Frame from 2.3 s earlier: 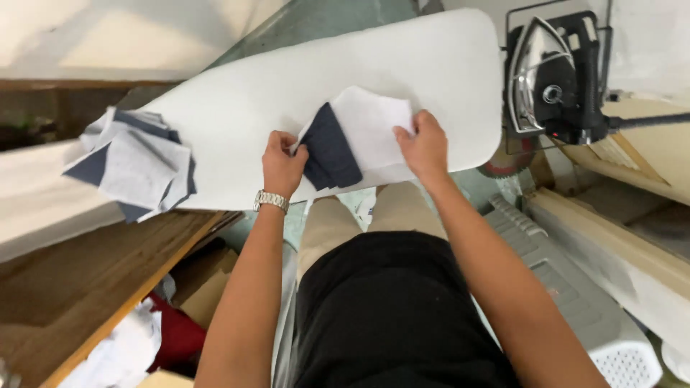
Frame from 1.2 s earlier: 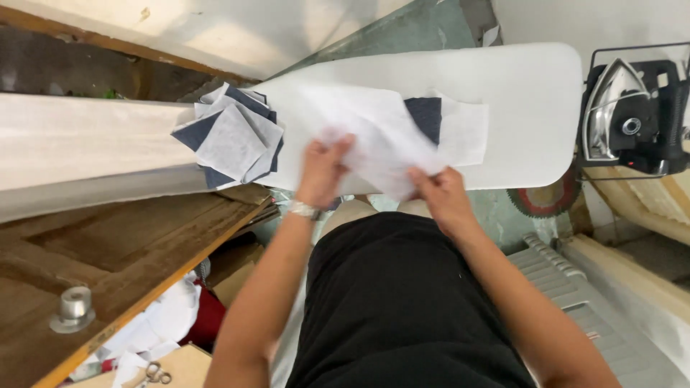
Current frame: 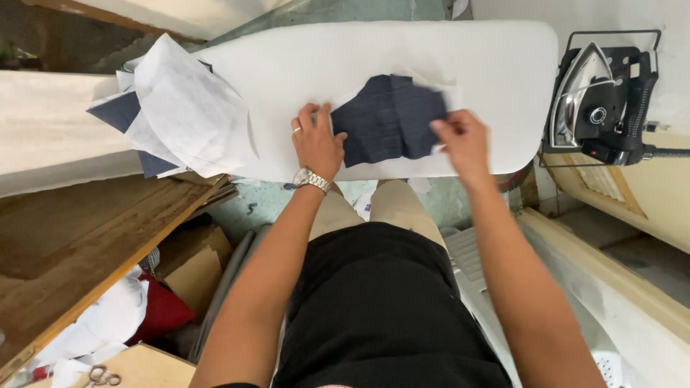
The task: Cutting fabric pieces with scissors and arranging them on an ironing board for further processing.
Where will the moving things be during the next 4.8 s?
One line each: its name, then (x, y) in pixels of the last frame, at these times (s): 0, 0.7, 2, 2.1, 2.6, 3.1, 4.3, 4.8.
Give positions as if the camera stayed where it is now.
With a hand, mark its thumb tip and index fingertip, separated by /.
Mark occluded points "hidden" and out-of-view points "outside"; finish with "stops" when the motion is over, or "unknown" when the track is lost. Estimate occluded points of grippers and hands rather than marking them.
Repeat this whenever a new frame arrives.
navy fabric piece: (404, 119) (483, 127) (511, 131) (518, 130) (520, 131) (499, 139) (427, 143) (382, 107)
navy fabric piece: (358, 127) (361, 121) (380, 125) (380, 125) (326, 125) (246, 130) (201, 117) (201, 117)
white interfacing piece: (437, 92) (437, 92) (437, 92) (437, 92) (396, 94) (313, 121) (487, 87) (487, 87)
left hand: (344, 136)/(326, 105) (324, 123)/(314, 124) (333, 122)/(322, 110) (332, 121)/(322, 110) (279, 124)/(271, 122) (203, 136)/(193, 137) (411, 128)/(393, 129) (331, 96)/(321, 86)
right hand: (434, 122)/(444, 121) (523, 140)/(527, 138) (465, 147)/(482, 116) (487, 146)/(505, 117) (457, 142)/(480, 126) (319, 153)/(315, 122) (470, 149)/(479, 148) (431, 112)/(448, 96)

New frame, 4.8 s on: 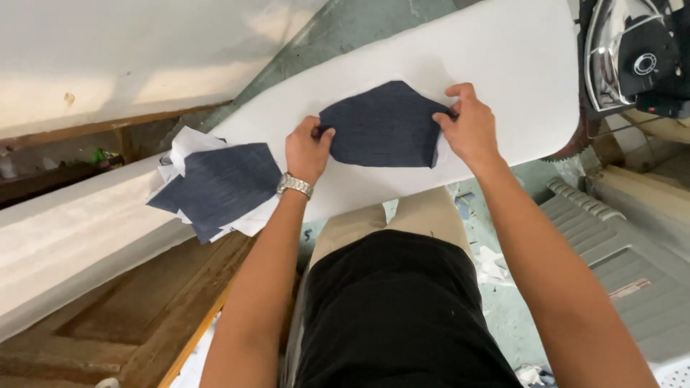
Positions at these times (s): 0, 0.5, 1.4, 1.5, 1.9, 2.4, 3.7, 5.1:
left hand: (332, 130)/(320, 124) (334, 125)/(320, 122) (327, 129)/(316, 123) (327, 129)/(315, 122) (404, 145)/(406, 109) (413, 143)/(414, 108) (335, 129)/(313, 118) (418, 143)/(415, 108)
right hand: (437, 116)/(451, 94) (445, 101)/(455, 86) (440, 123)/(441, 100) (447, 121)/(445, 97) (440, 134)/(439, 106) (441, 136)/(440, 101) (443, 130)/(448, 93) (454, 134)/(449, 94)

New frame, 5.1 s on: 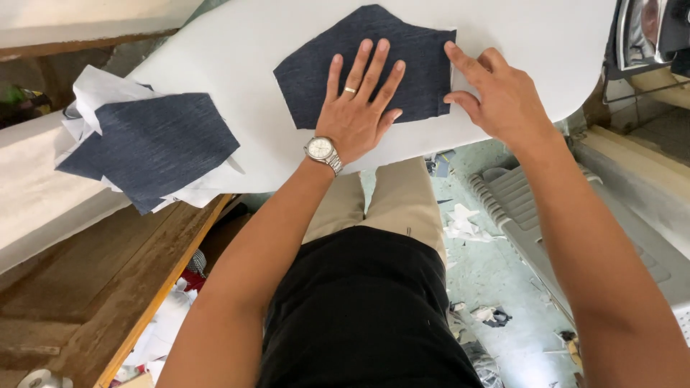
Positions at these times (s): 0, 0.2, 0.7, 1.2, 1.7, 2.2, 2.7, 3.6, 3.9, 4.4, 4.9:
navy fabric piece: (367, 70) (366, 72) (377, 73) (381, 70) (375, 67) (375, 67) (384, 69) stops
left hand: (404, 107)/(404, 62) (419, 99)/(418, 52) (364, 105)/(351, 63) (308, 118)/(283, 75) (392, 134)/(386, 100) (451, 110)/(438, 73) (332, 106)/(312, 85) (348, 111)/(314, 87) (393, 186)/(365, 162) (352, 228)/(352, 216) (305, 355)/(303, 292)
right hand: (447, 97)/(448, 44) (442, 98)/(441, 47) (445, 99)/(445, 47) (445, 99)/(445, 44) (567, 68)/(583, 36) (624, 137)/(631, 116) (471, 88)/(466, 37) (522, 66)/(526, 13) outside outside/(685, 14) (450, 288)/(452, 264)

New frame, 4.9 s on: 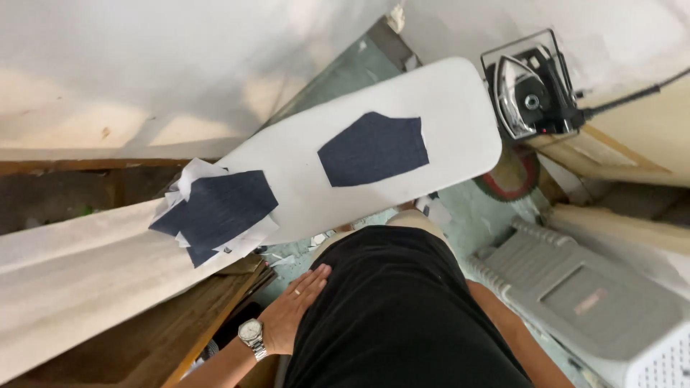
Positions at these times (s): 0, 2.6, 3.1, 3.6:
left hand: (333, 339)/(330, 278) (270, 222)/(250, 197) (380, 181)/(369, 156) (324, 161)/(303, 156)
right hand: (448, 297)/(448, 284) outside/(410, 377) (523, 209)/(523, 194) (422, 155)/(414, 139)

